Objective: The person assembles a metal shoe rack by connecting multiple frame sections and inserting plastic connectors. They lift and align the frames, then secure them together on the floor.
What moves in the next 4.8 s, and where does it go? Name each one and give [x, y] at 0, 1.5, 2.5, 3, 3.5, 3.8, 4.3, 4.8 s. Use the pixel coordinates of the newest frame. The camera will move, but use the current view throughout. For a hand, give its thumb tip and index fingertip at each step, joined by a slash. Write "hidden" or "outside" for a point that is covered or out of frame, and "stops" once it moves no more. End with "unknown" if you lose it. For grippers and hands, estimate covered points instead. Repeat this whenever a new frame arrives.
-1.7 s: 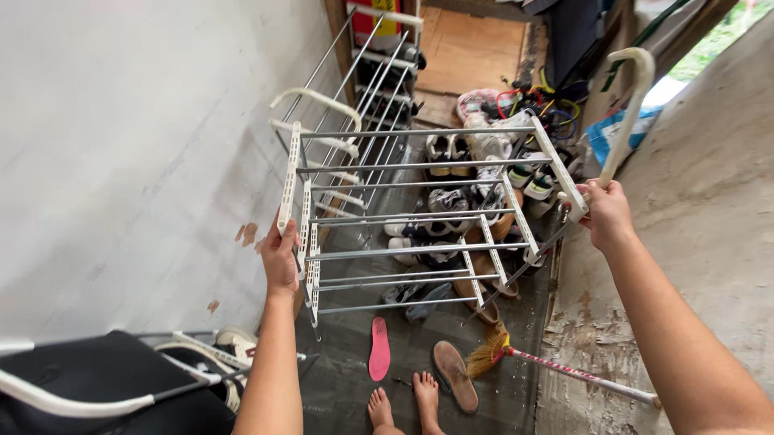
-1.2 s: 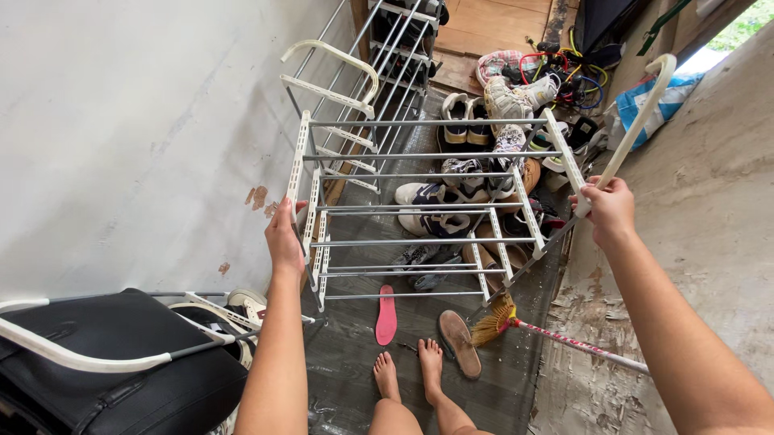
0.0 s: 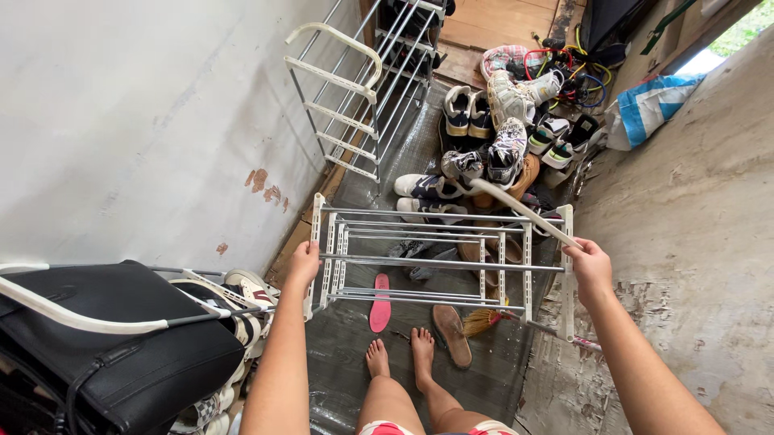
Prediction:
metal shoe rack section without top handle: [433, 256] [439, 228] [433, 239] [433, 239] [433, 239] [433, 239] [428, 232] [428, 239]
white curved plastic handle: [520, 208] [549, 150] [378, 35] [339, 37] [330, 45] [327, 65] stops
left hand: [315, 241]/[317, 246] [332, 201]/[318, 193] [280, 167]/[282, 165] [284, 163]/[287, 162] [284, 165]/[287, 164] [290, 171]/[292, 170] [315, 245]/[306, 238] [323, 255]/[302, 237]
right hand: [565, 247]/[567, 240] [569, 210]/[571, 205] [428, 91]/[432, 84] [387, 74]/[389, 70] [383, 90]/[389, 64] [390, 97]/[403, 71] [556, 234]/[593, 213] [550, 265]/[564, 244]

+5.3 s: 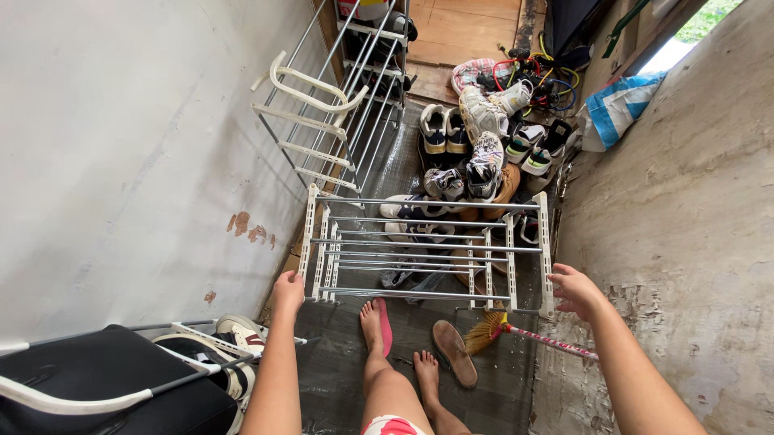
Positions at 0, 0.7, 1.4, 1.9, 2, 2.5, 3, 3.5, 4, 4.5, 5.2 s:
metal shoe rack section without top handle: [421, 250] [416, 240] [431, 239] [415, 233] [410, 229] [409, 228] [409, 227] [422, 241] [446, 289] [477, 345] outside
left hand: [299, 272]/[292, 269] [282, 263]/[283, 255] [262, 232]/[273, 221] [242, 233]/[251, 221] [234, 235]/[244, 221] [241, 234]/[247, 222] [247, 240]/[252, 227] [261, 231]/[269, 219] [300, 212]/[310, 217] [363, 252]/[365, 260] [488, 334]/[478, 343]
right hand: [549, 274]/[554, 265] [557, 248]/[549, 236] [598, 219]/[605, 197] [583, 202]/[603, 170] [577, 197]/[596, 165] [568, 191]/[581, 161] [561, 193]/[569, 166] [608, 229]/[597, 214] [636, 353]/[632, 332] outside outside

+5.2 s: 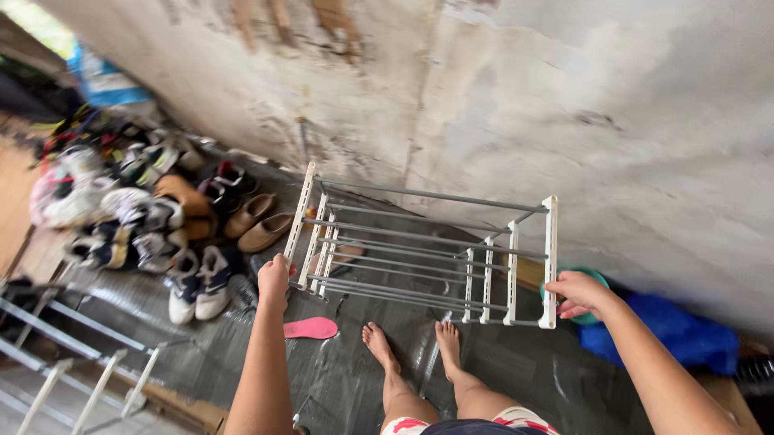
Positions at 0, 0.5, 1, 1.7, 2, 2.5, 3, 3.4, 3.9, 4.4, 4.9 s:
metal shoe rack section without top handle: [417, 254] [477, 256] [481, 252] [494, 257] [492, 254] [490, 257] [490, 257] [490, 257] hidden hidden hidden
left hand: [280, 256]/[291, 265] [357, 229]/[362, 243] [358, 224]/[366, 231] [381, 229]/[384, 234] [387, 225]/[376, 220] [412, 187]/[412, 179] [223, 254]/[214, 240] outside outside outside outside
right hand: [546, 286]/[547, 291] [605, 320]/[609, 324] [610, 320]/[607, 319] [612, 324]/[615, 327] [627, 316]/[650, 311] [656, 233]/[647, 230] [432, 156]/[419, 151] [221, 169]/[210, 174] outside outside outside

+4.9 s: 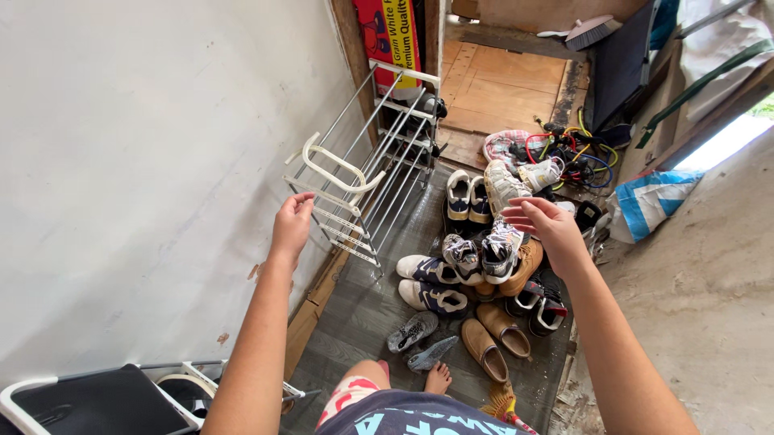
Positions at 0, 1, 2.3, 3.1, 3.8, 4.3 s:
left hand: [311, 200]/[314, 195] [351, 104]/[360, 107] [436, 59]/[437, 64] [434, 54]/[436, 59] stops
right hand: [527, 203]/[511, 203] [478, 112]/[467, 117] [446, 44]/[443, 46] stops

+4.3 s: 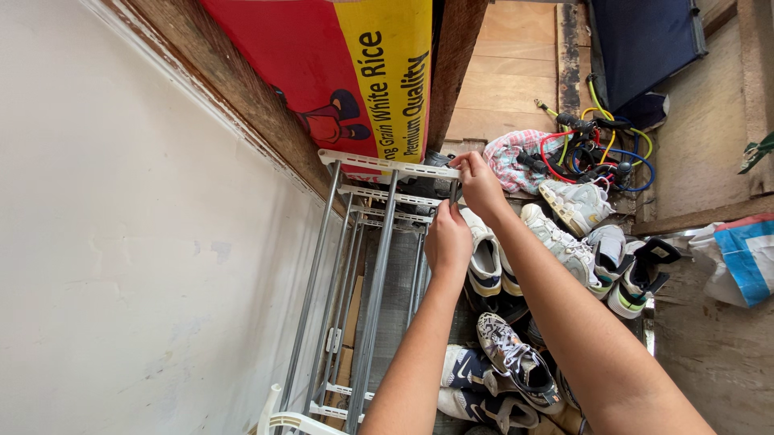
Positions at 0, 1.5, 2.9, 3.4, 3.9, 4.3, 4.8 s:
metal shoe rack section with arched top handle: [366, 297] [360, 293] [359, 294] [359, 294] [363, 305] [360, 307] [380, 353]
left hand: [454, 206]/[451, 204] [448, 203]/[448, 201] [458, 192]/[448, 181] [457, 181]/[454, 185] [453, 186]/[452, 194] [453, 190]/[451, 203] [426, 253]/[420, 250]
right hand: [461, 161]/[456, 163] [458, 161]/[454, 168] [458, 182]/[457, 171] [464, 189]/[451, 163] [457, 190]/[446, 166] [459, 189]/[458, 144] [518, 255]/[514, 226]

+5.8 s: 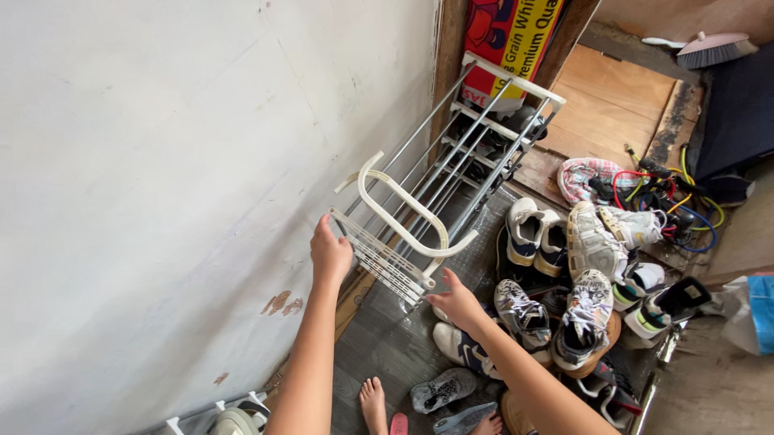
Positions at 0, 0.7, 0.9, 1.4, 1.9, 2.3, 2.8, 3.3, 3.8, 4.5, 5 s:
metal shoe rack section with arched top handle: [447, 181] [425, 174] [416, 175] [417, 170] [408, 168] [410, 170] [404, 164] [409, 160] [418, 166] [425, 182] [425, 182]
left hand: [342, 238]/[325, 214] [356, 203]/[349, 204] [350, 207]/[342, 208] [338, 209]/[332, 211] [326, 217]/[319, 220] [320, 216]/[312, 210] [317, 220]/[313, 216] [331, 231]/[321, 218] [336, 228]/[325, 198] [331, 229]/[334, 205] [459, 320]/[465, 306]
right hand: [426, 298]/[443, 267] [413, 274]/[435, 245] [410, 277]/[428, 243] [402, 276]/[422, 243] [398, 277]/[424, 240] [398, 283]/[425, 239] [404, 275]/[430, 235] [414, 273]/[437, 231] [413, 274]/[439, 234] [429, 278]/[446, 241] [491, 303]/[482, 297]

